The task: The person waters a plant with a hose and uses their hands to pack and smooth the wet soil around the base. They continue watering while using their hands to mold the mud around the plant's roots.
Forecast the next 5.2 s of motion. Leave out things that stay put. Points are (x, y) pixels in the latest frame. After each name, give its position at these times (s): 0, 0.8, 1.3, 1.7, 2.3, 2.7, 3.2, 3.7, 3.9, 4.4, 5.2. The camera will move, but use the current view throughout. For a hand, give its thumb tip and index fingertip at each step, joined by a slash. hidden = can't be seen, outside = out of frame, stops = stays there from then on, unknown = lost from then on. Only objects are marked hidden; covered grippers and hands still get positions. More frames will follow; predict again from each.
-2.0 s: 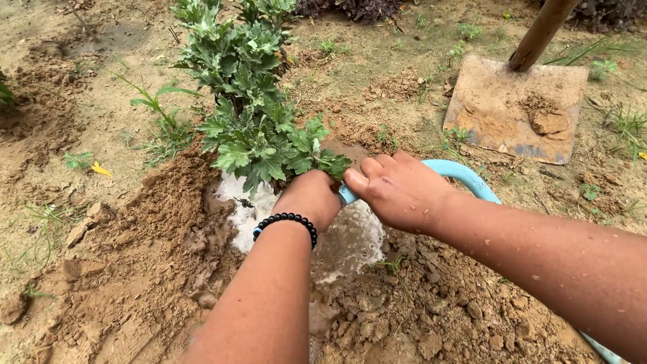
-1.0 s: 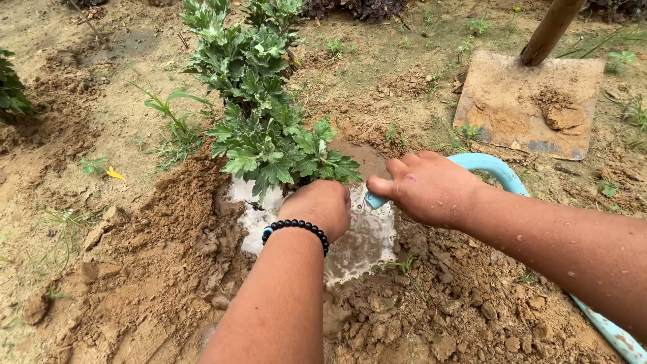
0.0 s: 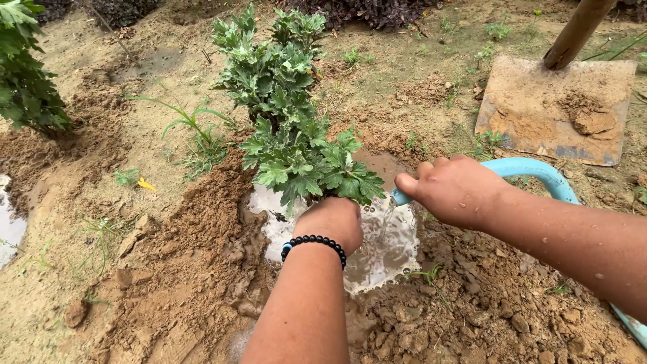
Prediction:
light blue garden hose: (531, 167) (529, 165) (528, 172) (511, 187) (504, 187) (506, 186) (518, 182) (525, 182) (515, 182) stops
left hand: (346, 233)/(351, 229) (355, 227)/(359, 221) (361, 236)/(363, 229) (355, 235)/(359, 227) (354, 235)/(359, 228) (357, 239)/(360, 231) (355, 236)/(356, 229) stops
right hand: (427, 193)/(418, 186) (422, 190)/(418, 182) (426, 197)/(414, 191) (399, 247)/(410, 214) (405, 258)/(412, 225) (405, 252)/(411, 224) (409, 243)/(417, 220) (408, 242)/(424, 222) (411, 247)/(418, 223) (436, 219)/(423, 212) (438, 222)/(420, 215)

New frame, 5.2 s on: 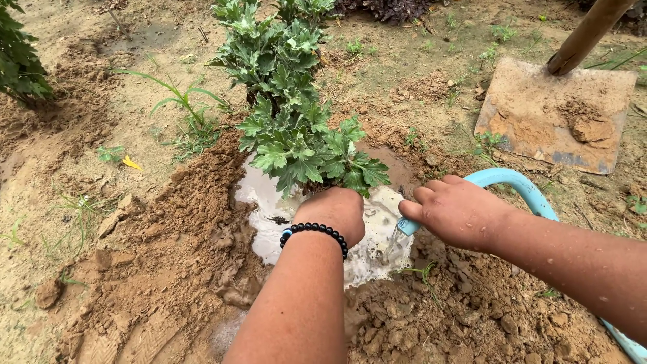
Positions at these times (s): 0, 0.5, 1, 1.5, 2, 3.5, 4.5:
light blue garden hose: (512, 178) (511, 175) (511, 175) (515, 172) (518, 173) (522, 169) (525, 168)
right hand: (432, 217)/(414, 209) (434, 215)/(417, 205) (436, 212)/(414, 201) (437, 208)/(418, 197) (440, 207)/(423, 196) (443, 202)/(427, 191) (445, 193)/(427, 182)

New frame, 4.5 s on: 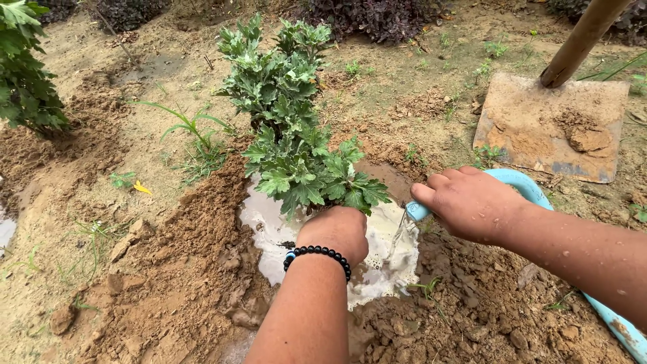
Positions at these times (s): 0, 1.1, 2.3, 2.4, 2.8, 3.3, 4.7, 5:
light blue garden hose: (520, 181) (501, 194) (413, 184) (462, 201) (489, 195) (393, 199) (506, 198) (516, 200)
left hand: (349, 244)/(353, 234) (376, 241)/(379, 235) (387, 180)/(402, 177) (395, 185)/(406, 195) (464, 198)/(461, 186) (384, 207)/(387, 208) (375, 226)/(358, 240) (362, 240)/(355, 232)
right hand: (443, 208)/(425, 197) (418, 248)/(405, 206) (411, 197)/(422, 171) (407, 223)/(420, 212) (363, 210)/(355, 225) (412, 201)/(414, 202) (398, 225)/(396, 212) (405, 227)/(404, 216)

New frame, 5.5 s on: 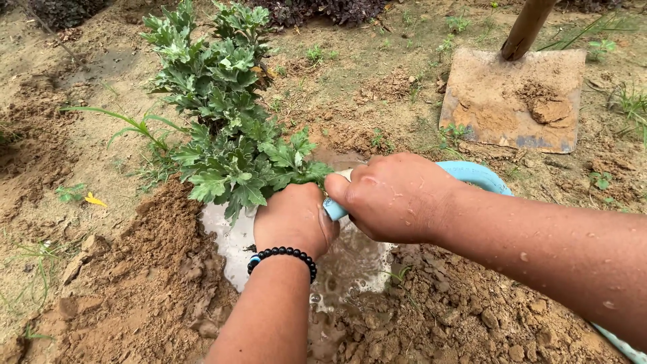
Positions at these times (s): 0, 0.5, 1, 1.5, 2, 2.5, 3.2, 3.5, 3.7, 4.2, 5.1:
light blue garden hose: (477, 174) (493, 154) (575, 294) (454, 168) stops
left hand: (328, 217)/(313, 214) (307, 261)/(307, 255) (291, 260)/(287, 263) (257, 273)/(259, 255) (202, 251)/(175, 248) (188, 252)/(167, 250) (167, 277)/(136, 283) (173, 325)/(134, 315) (177, 331)/(140, 318) (209, 321)/(179, 315) (233, 320)/(194, 338)
right hand: (356, 206)/(357, 194) (387, 181)/(387, 167) (402, 187)/(394, 162) (313, 254)/(315, 238) (230, 225)/(239, 206) (216, 229)/(224, 226) (263, 224)/(264, 213) (275, 228)/(282, 220) (274, 247)/(283, 237) (273, 272)/(286, 272) (321, 253)/(326, 253)

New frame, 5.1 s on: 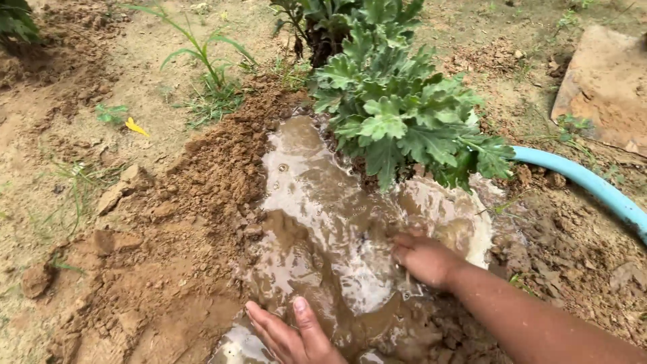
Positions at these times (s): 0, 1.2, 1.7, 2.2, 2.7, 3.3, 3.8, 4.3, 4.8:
light blue garden hose: (582, 177) (582, 177) (582, 177) (582, 177) (582, 177) (582, 177) (582, 177) (487, 177) (522, 178)
left hand: (299, 300)/(249, 309) (423, 227)/(405, 198) (429, 226)/(402, 221) (415, 256)/(406, 242) (394, 279)/(385, 284) (361, 315)/(353, 297) (373, 238)/(375, 239) (387, 231)/(383, 237) (396, 230)/(398, 226)
right hand: (396, 245)/(394, 245) (442, 218)/(451, 207) (417, 196)/(412, 183) (428, 242)/(432, 245) (408, 271)/(410, 293) (375, 303)/(380, 272) (403, 208)/(403, 220) (481, 175)/(482, 173) (539, 192)/(505, 169)

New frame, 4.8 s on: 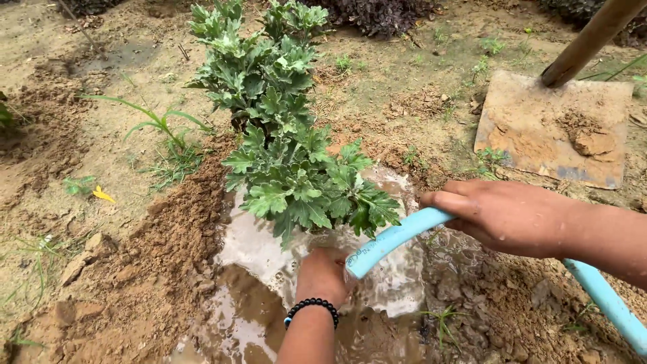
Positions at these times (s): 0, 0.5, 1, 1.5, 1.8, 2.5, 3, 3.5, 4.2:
light blue garden hose: (425, 219) (427, 225) (532, 254) (531, 244) (495, 249) (514, 240) (483, 255) (413, 216) (508, 233)
left hand: (342, 271)/(346, 266) (351, 254)/(356, 251) (413, 256)/(406, 255) (418, 258)/(423, 242) (369, 220)/(374, 239) (446, 256)/(440, 255) (366, 231)/(378, 242) (364, 220)/(365, 228) (389, 232)/(385, 232)
right hand: (442, 230)/(416, 209) (446, 226)/(445, 223) (336, 293)/(335, 279) (320, 273)/(310, 275) (388, 281)/(377, 287) (314, 314)/(310, 307) (354, 329)/(347, 322) (361, 220)/(380, 214) (387, 224)/(384, 225)

